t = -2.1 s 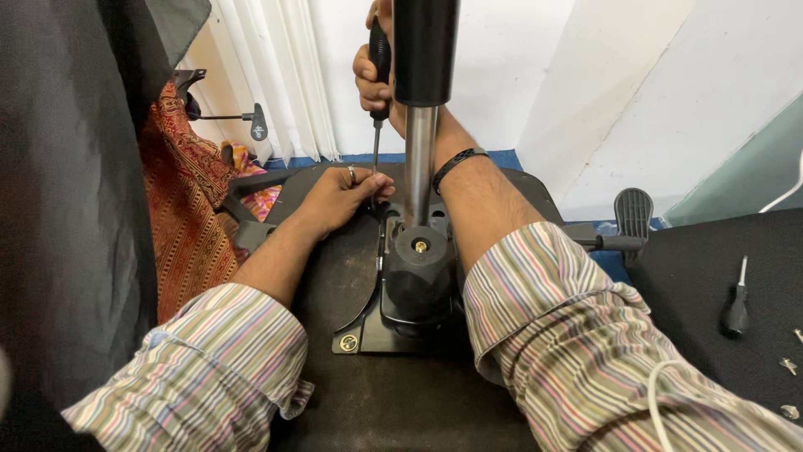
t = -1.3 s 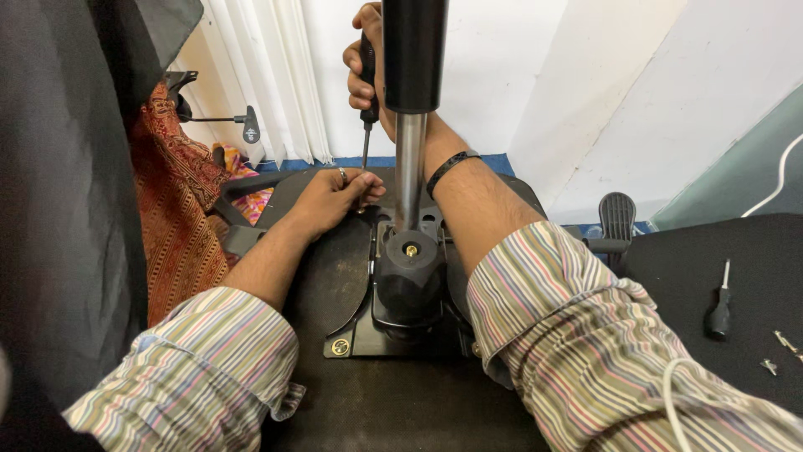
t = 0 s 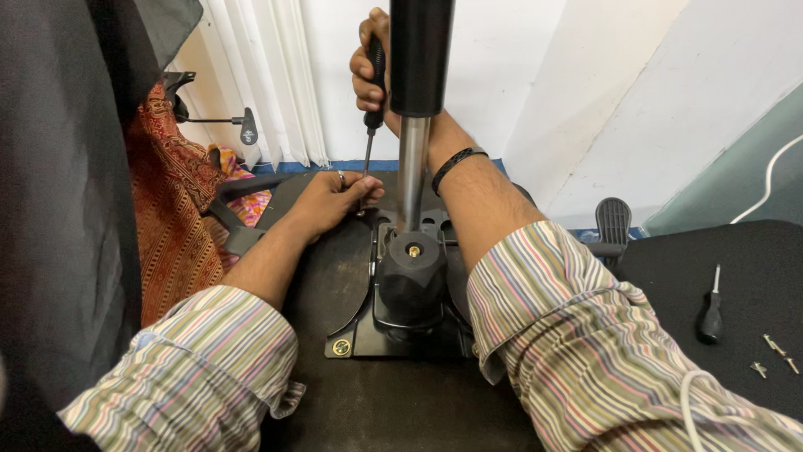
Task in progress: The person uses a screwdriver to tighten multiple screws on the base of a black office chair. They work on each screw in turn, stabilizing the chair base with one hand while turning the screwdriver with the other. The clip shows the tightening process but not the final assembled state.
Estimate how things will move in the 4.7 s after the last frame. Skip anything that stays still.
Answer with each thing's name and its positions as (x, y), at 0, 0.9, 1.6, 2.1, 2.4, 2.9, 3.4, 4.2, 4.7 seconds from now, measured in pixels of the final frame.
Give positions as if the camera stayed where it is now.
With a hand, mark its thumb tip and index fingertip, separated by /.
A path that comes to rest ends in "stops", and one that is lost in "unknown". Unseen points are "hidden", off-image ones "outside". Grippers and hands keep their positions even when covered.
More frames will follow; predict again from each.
long black-handled screwdriver: (373, 118) (358, 117) (362, 117) (367, 118) (367, 117) (368, 118) (356, 116) stops
left hand: (368, 180)/(377, 187) (362, 170)/(368, 177) (361, 179)/(365, 175) (359, 180)/(363, 174) (364, 183)/(368, 176) (370, 177)/(369, 168) (363, 171)/(360, 169) (363, 169)/(359, 166) (352, 159)/(355, 149)
right hand: (379, 15)/(368, 49) (362, 30)/(342, 24) (358, 32)/(352, 20) (365, 42)/(361, 29) (365, 43)/(366, 21) (368, 43)/(362, 26) (344, 49)/(350, 22) (359, 37)/(350, 23) (362, 37)/(356, 31)

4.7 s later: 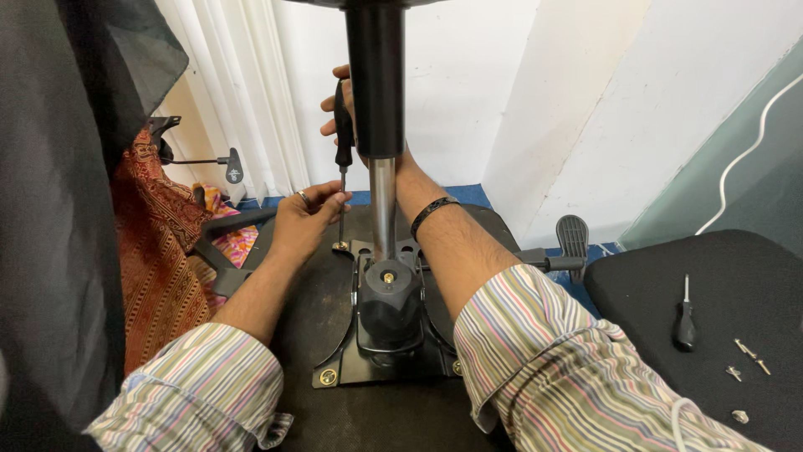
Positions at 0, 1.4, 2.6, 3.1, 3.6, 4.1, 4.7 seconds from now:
left hand: (339, 195)/(342, 185) (342, 200)/(346, 192) (343, 201)/(343, 197) (343, 203)/(343, 198) (337, 203)/(337, 198) (341, 207)/(344, 200) (347, 208)/(344, 204)
right hand: (343, 88)/(338, 81) (333, 96)/(333, 75) (334, 101)/(335, 72) (333, 102)/(333, 73) (330, 100)/(335, 69) (332, 95)/(327, 67) (325, 103)/(331, 75)

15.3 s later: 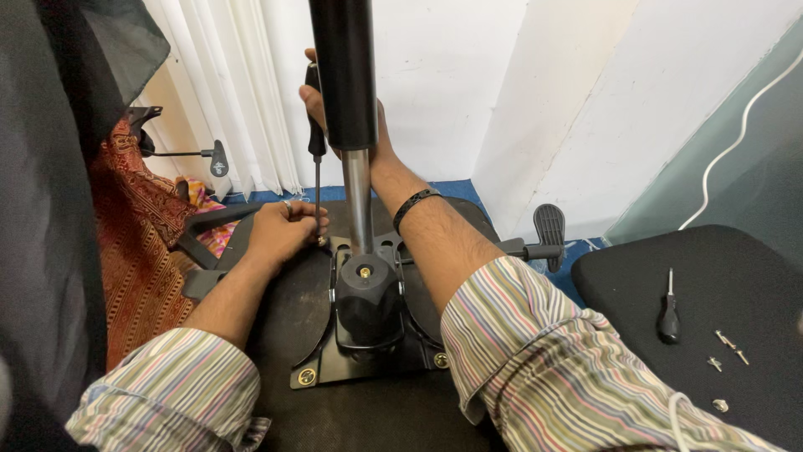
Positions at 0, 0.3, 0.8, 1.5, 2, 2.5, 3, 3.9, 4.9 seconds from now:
left hand: (313, 221)/(323, 213) (295, 213)/(316, 209) (318, 230)/(325, 216) (327, 235)/(325, 227) (317, 237)/(316, 226) (329, 213)/(330, 218) (322, 218)/(334, 212) stops
right hand: (304, 98)/(315, 59) (308, 100)/(315, 64) (308, 95)/(313, 50) (313, 91)/(321, 65) (308, 96)/(322, 78) (343, 77)/(333, 77) (317, 96)/(327, 56) (310, 95)/(320, 61) (321, 92)/(325, 92)

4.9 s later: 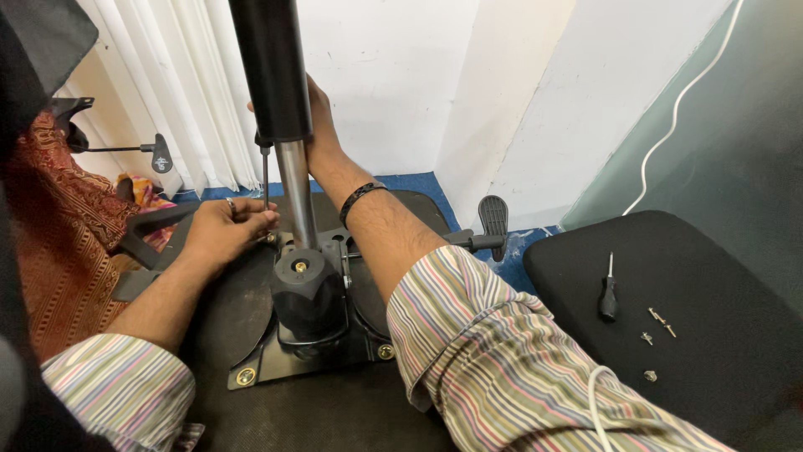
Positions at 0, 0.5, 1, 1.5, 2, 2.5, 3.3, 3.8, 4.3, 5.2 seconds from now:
long black-handled screwdriver: (263, 143) (268, 151) (268, 151) (260, 148) (250, 145) (250, 145) (243, 140) (244, 146) (251, 151) (313, 56)
brass screw: (269, 237) (272, 238) (272, 238) (260, 240) (260, 243) (257, 244) (251, 240) (255, 243) (254, 243) (263, 244)
left hand: (269, 216)/(272, 211) (272, 216)/(274, 210) (273, 214)/(271, 212) (262, 218)/(265, 208) (264, 218)/(263, 212) (260, 220)/(255, 214) (258, 219)/(250, 213) (254, 235)/(249, 217) (243, 235)/(251, 214) (258, 247)/(264, 232)
right hand: (250, 83)/(258, 83) (290, 75)/(280, 63) (293, 78)/(285, 59) (283, 72)/(270, 57) (244, 80)/(248, 95) (249, 70)/(239, 79) (243, 66)/(232, 70) (223, 85)/(239, 90) (254, 82)/(251, 62) (298, 61)/(316, 13)

